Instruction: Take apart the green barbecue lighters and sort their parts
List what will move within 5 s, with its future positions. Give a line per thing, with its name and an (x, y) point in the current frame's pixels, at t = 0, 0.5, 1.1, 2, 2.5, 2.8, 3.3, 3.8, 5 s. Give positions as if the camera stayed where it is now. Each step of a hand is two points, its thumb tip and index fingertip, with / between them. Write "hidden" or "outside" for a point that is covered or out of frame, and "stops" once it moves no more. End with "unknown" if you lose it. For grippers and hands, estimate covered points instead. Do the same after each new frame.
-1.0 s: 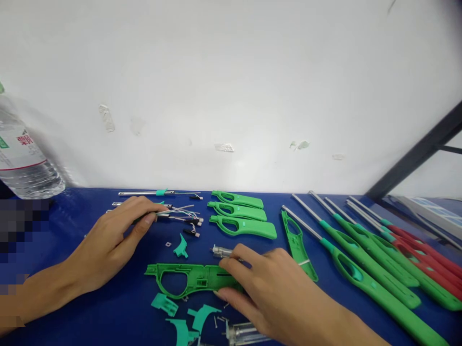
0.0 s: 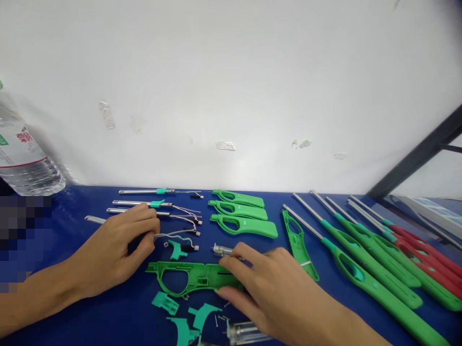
metal lighter nozzle tube with teal collar and wires: (141, 232) (146, 229) (150, 226) (152, 218) (151, 215) (151, 216) (150, 218) (153, 222) (150, 216)
left hand: (154, 222)/(148, 249) (163, 225)/(168, 234) (160, 225)/(172, 230) (163, 220)/(172, 217) (163, 219)/(175, 215) (161, 217)/(173, 217) (160, 219)/(168, 221) (160, 222)/(167, 226) (161, 220)/(176, 213)

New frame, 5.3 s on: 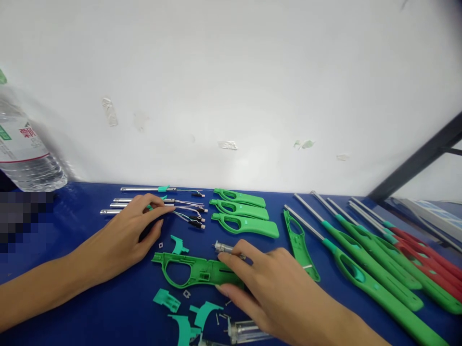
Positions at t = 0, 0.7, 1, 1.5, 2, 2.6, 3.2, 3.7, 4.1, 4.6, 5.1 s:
green lighter casing cover half: (301, 248) (301, 248) (301, 248) (301, 248) (301, 248) (301, 248) (301, 248) (301, 248) (297, 211) (214, 248) (206, 255)
left hand: (160, 218)/(176, 209) (161, 218)/(174, 212) (160, 220)/(174, 211) (160, 219)/(174, 209) (160, 219)/(173, 210) (155, 220)/(154, 236) (160, 233)/(145, 258) (163, 235)/(145, 260) (162, 234)/(144, 260) (151, 236)/(169, 213) (155, 252)/(178, 245)
right hand: (210, 293)/(215, 264) (210, 291)/(215, 262) (211, 292)/(215, 263) (211, 293)/(215, 263) (211, 292)/(215, 264) (247, 248)/(245, 246) (271, 225)/(275, 236) (295, 244)/(313, 258) (304, 226)/(307, 236) (263, 248)/(254, 278) (250, 253)/(242, 274)

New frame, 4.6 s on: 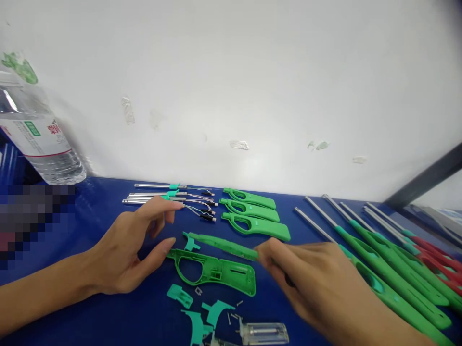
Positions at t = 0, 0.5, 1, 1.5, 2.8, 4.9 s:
green lighter casing base half: (214, 270) (214, 270) (214, 270) (214, 270) (213, 276) (253, 248)
green lighter casing cover half: (227, 247) (219, 253) (219, 252) (222, 267) (215, 267) (254, 243)
left hand: (165, 232)/(183, 210) (169, 248)/(190, 242) (165, 239)/(185, 231) (162, 238)/(188, 237) (165, 232)/(181, 242) (166, 227)/(181, 239)
right hand: (277, 250)/(267, 280) (262, 254)/(254, 275) (241, 250)/(243, 270) (238, 279)/(233, 259) (223, 286)/(227, 261) unknown

